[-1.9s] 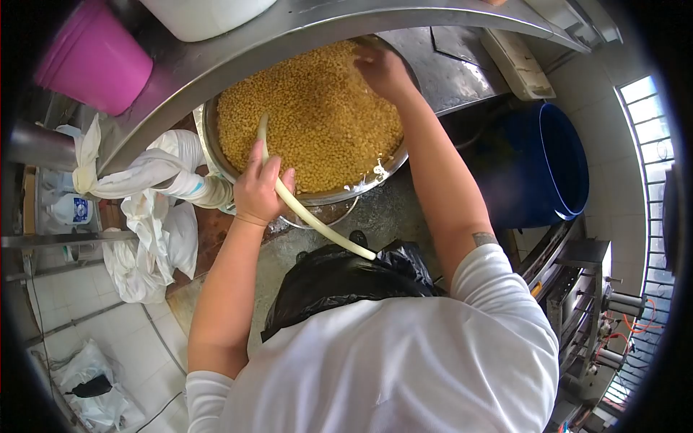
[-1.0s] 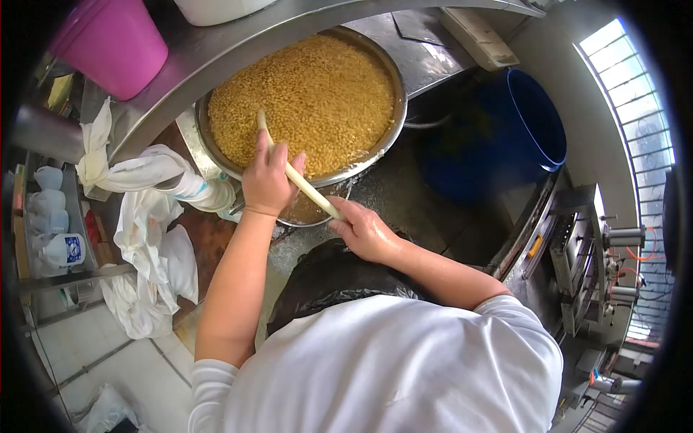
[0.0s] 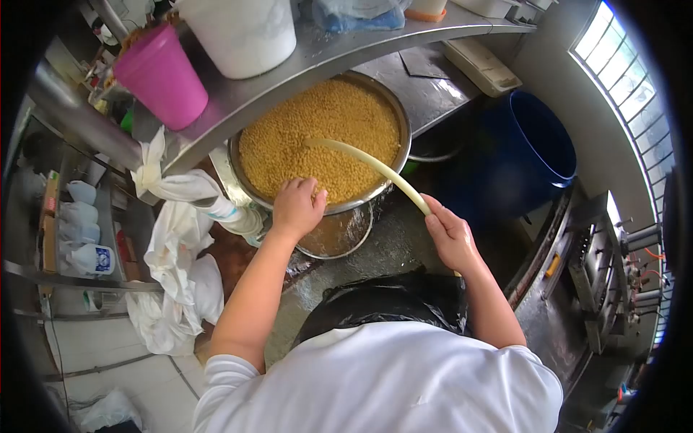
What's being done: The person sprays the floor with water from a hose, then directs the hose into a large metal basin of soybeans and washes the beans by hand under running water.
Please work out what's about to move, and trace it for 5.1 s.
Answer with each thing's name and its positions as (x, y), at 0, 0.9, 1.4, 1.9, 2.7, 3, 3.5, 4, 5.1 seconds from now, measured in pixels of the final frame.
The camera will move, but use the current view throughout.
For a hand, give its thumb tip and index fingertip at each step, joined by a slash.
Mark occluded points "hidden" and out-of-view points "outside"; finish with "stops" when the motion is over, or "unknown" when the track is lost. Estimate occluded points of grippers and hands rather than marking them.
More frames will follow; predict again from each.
pale yellow water hose: (375, 162) (408, 155) (403, 160) (401, 158) (411, 150) (411, 147) stops
left hand: (322, 191)/(312, 179) (322, 187)/(315, 182) (318, 181)/(311, 180) (322, 168)/(314, 169) (321, 161)/(312, 164) (318, 159)/(310, 162) (327, 143)/(329, 151) (329, 125)/(316, 137) (332, 127)/(339, 142)
right hand: (427, 215)/(424, 192) (452, 208)/(451, 182) (445, 212)/(446, 191) (450, 214)/(454, 193) (455, 215)/(460, 196) (455, 211)/(460, 192) (456, 211)/(460, 192) (456, 211)/(460, 193) (449, 204)/(454, 186)

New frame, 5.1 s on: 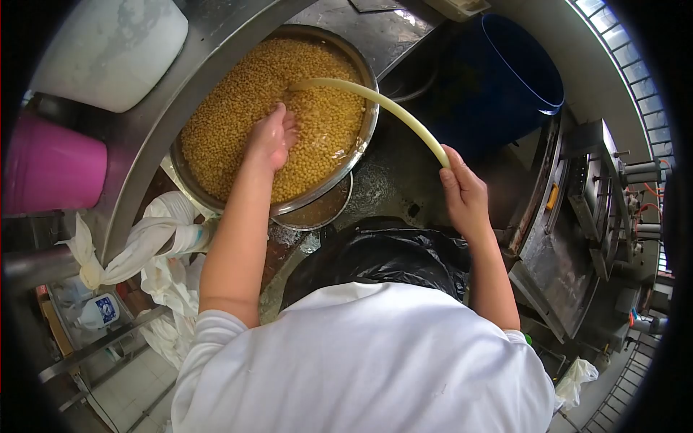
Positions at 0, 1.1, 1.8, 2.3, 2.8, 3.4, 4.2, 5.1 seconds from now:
pale yellow water hose: (383, 101) (381, 107) (378, 107) (377, 108) (378, 110) (376, 107) (375, 106) (375, 113)
left hand: (280, 99)/(293, 111) (283, 121)/(289, 116) (278, 148)/(273, 138) (312, 132)/(313, 122) (318, 128)/(321, 121) (320, 128)/(321, 125) (320, 129)/(319, 127) (316, 146)/(322, 145)
right hand: (443, 168)/(444, 145) (436, 167)/(438, 143) (434, 168)/(435, 145) (432, 169)/(434, 145) (432, 168)/(434, 145) (431, 167)/(433, 144) (432, 168)/(433, 144) (429, 173)/(431, 149)

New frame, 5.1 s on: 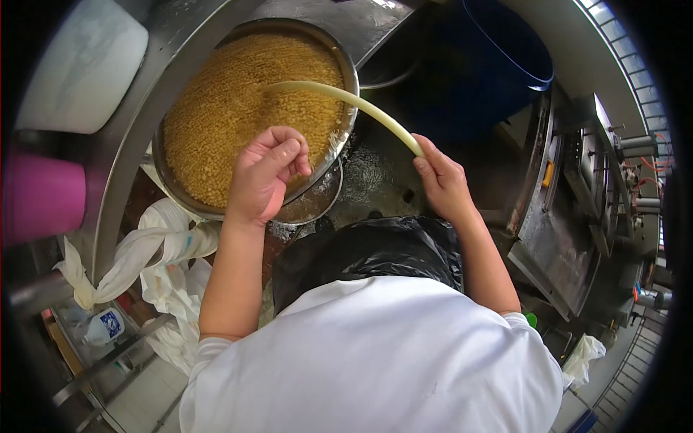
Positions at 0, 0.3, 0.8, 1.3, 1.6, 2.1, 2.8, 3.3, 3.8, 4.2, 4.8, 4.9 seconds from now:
pale yellow water hose: (353, 101) (362, 104) (359, 104) (346, 105) (342, 105) (345, 106) (345, 107) (346, 106) (345, 108) (345, 110) (365, 123) (371, 124)
left hand: (291, 141)/(297, 139) (350, 153)/(346, 153) (238, 161)/(223, 151) (233, 160)/(213, 148) (237, 156)/(222, 146) (252, 123)/(246, 118) (297, 112)/(296, 104) (297, 110)/(296, 108) (268, 118)/(275, 115) (258, 125)/(267, 122) (314, 133)/(312, 120) (330, 131)/(329, 118)

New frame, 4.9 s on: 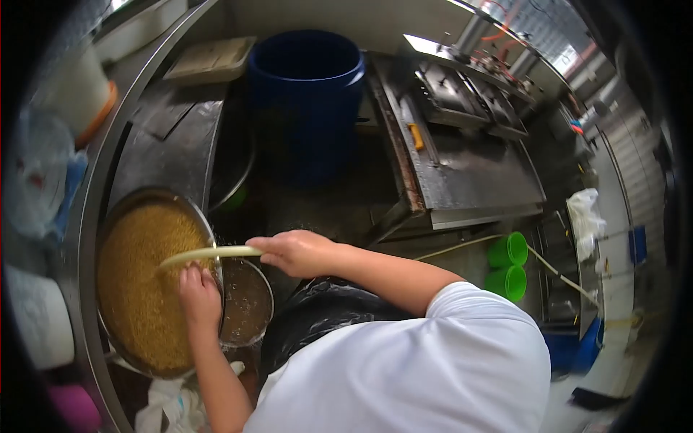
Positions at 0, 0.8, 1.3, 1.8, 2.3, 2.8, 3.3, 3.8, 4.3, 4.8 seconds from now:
pale yellow water hose: (214, 252) (200, 255) (201, 253) (202, 251) (204, 251) (205, 255) (214, 258) (221, 261) (220, 260) (213, 253)
left hand: (204, 270)/(198, 260) (199, 280)/(198, 282) (127, 313)/(123, 322) (124, 305)/(133, 324) (128, 307)/(142, 314) (132, 305)/(142, 310) (140, 258)/(126, 255) (171, 198)/(168, 196) (172, 198)/(170, 197) (130, 275)/(134, 277)

